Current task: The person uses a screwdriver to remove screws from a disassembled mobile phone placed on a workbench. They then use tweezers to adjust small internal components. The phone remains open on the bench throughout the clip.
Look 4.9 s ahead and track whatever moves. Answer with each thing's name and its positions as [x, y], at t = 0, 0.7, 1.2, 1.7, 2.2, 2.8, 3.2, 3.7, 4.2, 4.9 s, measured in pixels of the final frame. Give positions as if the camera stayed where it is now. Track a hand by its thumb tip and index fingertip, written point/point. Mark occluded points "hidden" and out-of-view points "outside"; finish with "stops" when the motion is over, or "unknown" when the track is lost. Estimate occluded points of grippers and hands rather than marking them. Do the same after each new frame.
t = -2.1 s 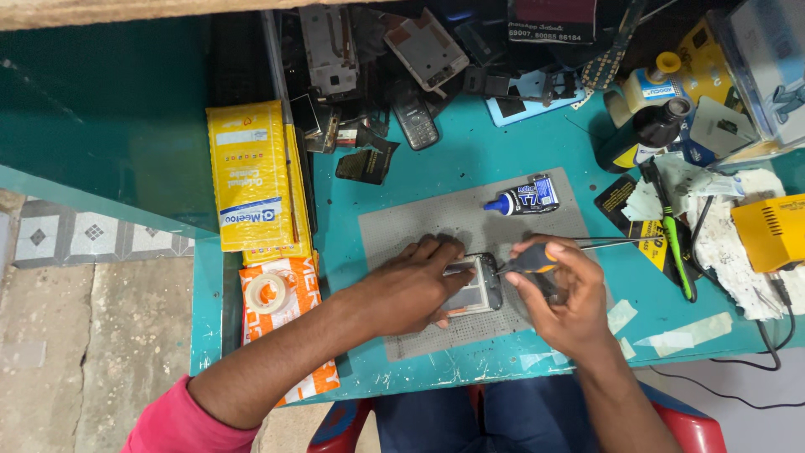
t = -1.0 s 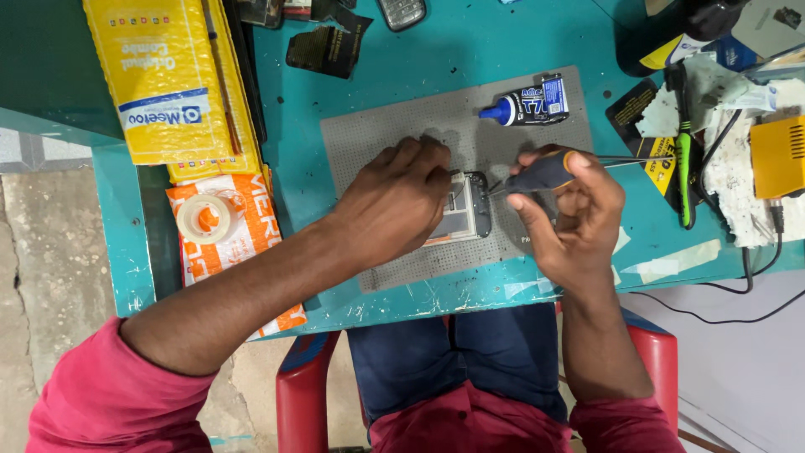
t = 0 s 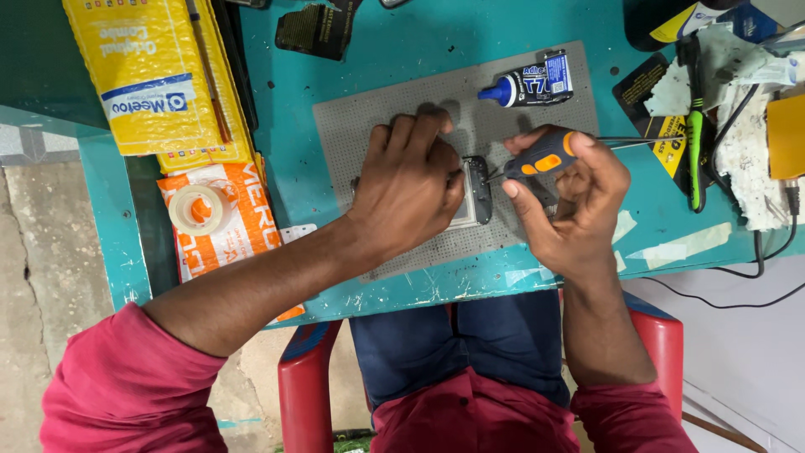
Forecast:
black and orange screwdriver: [541, 157] [537, 163] [542, 168] [512, 171] [539, 131] [536, 145] [530, 147] [531, 145] [529, 146] [518, 146]
right hand: [504, 187]/[573, 140] [508, 189]/[570, 147] [505, 195]/[569, 149] [493, 201]/[534, 150] [513, 163]/[580, 99] [508, 174]/[568, 122] [504, 176]/[558, 125] [503, 178]/[553, 125] [508, 177]/[549, 129] [490, 179]/[538, 134]

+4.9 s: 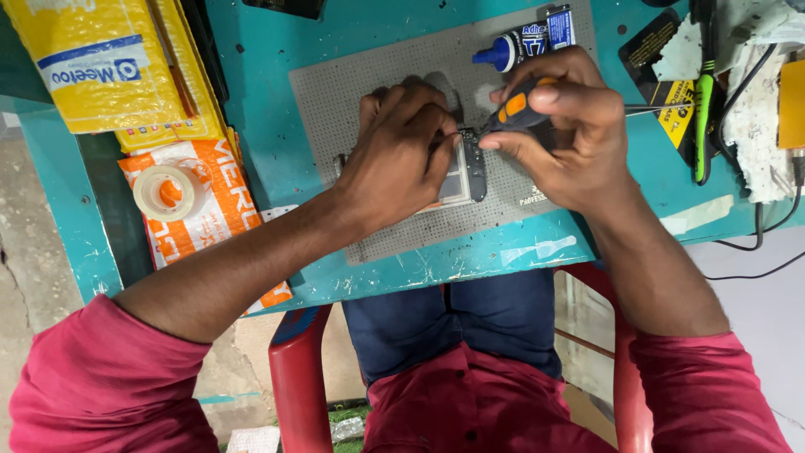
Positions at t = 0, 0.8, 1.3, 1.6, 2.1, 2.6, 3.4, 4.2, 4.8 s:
right hand: [485, 146]/[541, 95] [502, 139]/[545, 90] [504, 142]/[555, 89] [494, 139]/[562, 75] [494, 142]/[560, 76] [491, 141]/[563, 80] [489, 139]/[560, 71] [495, 139]/[555, 77] [485, 138]/[557, 67]

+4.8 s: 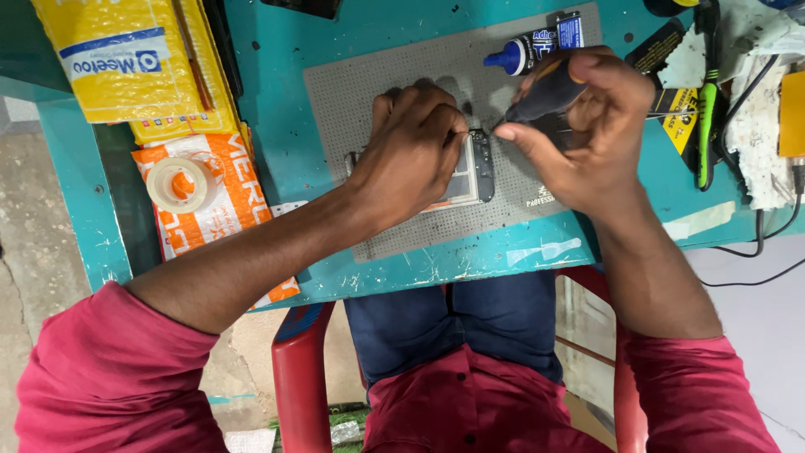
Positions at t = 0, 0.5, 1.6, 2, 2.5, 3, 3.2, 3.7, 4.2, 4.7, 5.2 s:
black and orange screwdriver: [545, 97] [544, 99] [537, 106] [537, 107] [553, 102] [538, 100] [535, 101] [525, 108] [513, 111] [512, 113] [519, 108]
left hand: [460, 138]/[458, 136] [461, 140]/[458, 138] [458, 141]/[456, 139] [459, 140]/[455, 138] [458, 142]/[455, 139] [459, 140]/[456, 139] [459, 140]/[457, 137] [460, 141]/[458, 135] [459, 140]/[458, 131] [457, 136]/[456, 122] [465, 136]/[482, 101]
right hand: [499, 137]/[577, 68] [506, 140]/[575, 71] [510, 143]/[568, 83] [509, 150]/[564, 89] [514, 135]/[593, 78] [501, 137]/[576, 74] [499, 137]/[571, 76] [492, 143]/[559, 84] [487, 138]/[539, 87] [499, 135]/[528, 99] [489, 134]/[540, 87]

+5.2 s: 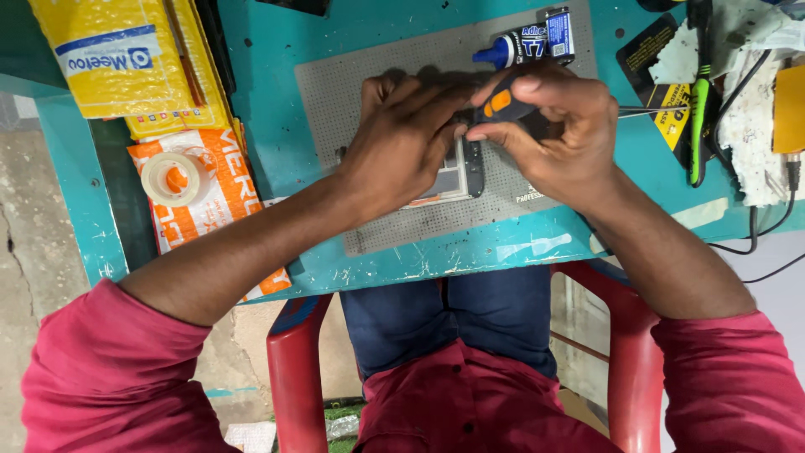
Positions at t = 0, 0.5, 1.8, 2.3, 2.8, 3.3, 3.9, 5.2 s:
left hand: [453, 132]/[469, 98] [457, 131]/[474, 128] [465, 129]/[471, 126] [467, 134]/[468, 125] [471, 136]/[469, 125] [464, 129]/[474, 127] stops
right hand: [475, 130]/[520, 81] [477, 125]/[500, 88] [477, 119]/[511, 72] [484, 122]/[513, 67] [483, 123]/[512, 74] [482, 126]/[511, 71] [473, 135]/[527, 79] [463, 144]/[518, 76]

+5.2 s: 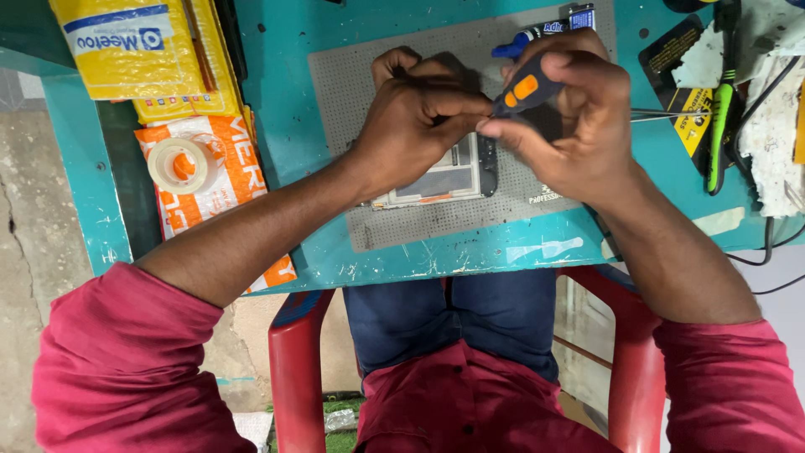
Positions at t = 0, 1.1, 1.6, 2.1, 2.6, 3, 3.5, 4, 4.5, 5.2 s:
black and orange screwdriver: [523, 91] [517, 104] [526, 88] [532, 91] [556, 89] [583, 78] [540, 75] [540, 77] [524, 95] [512, 87]
disassembled mobile phone: [425, 166] [428, 166] [428, 165] [429, 165] [428, 167] [427, 169] [431, 164] [430, 162] [426, 159] [417, 130]
left hand: [485, 121]/[490, 116] [489, 128]/[483, 119] [482, 116]/[494, 113] [487, 122]/[492, 117] [482, 119]/[490, 117] [477, 145]/[480, 117] [424, 209]/[429, 122] [439, 203]/[426, 117] [439, 176]/[422, 136] [390, 128]/[393, 117]
right hand: [482, 136]/[549, 65] [479, 143]/[545, 80] [508, 114]/[547, 62] [495, 123]/[552, 58] [506, 118]/[586, 51] [524, 108]/[627, 38] [515, 106]/[552, 18] [513, 100]/[547, 21] [505, 119]/[508, 52] [504, 111]/[513, 54]

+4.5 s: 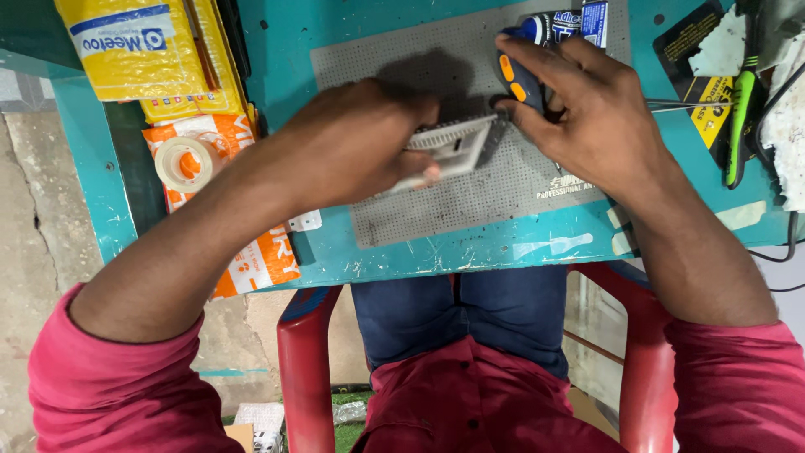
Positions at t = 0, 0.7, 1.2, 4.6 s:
black and orange screwdriver: [523, 86] [510, 78] [509, 78] [531, 148]
disassembled mobile phone: [421, 154] [409, 124] [404, 122] [362, 59]
left hand: [434, 171]/[417, 130] [382, 122]/[384, 112] [377, 110]/[382, 99] [335, 26]/[317, 17]
right hand: [504, 111]/[505, 41] [503, 102]/[511, 43] [498, 100]/[508, 44] [404, 90]/[415, 73]

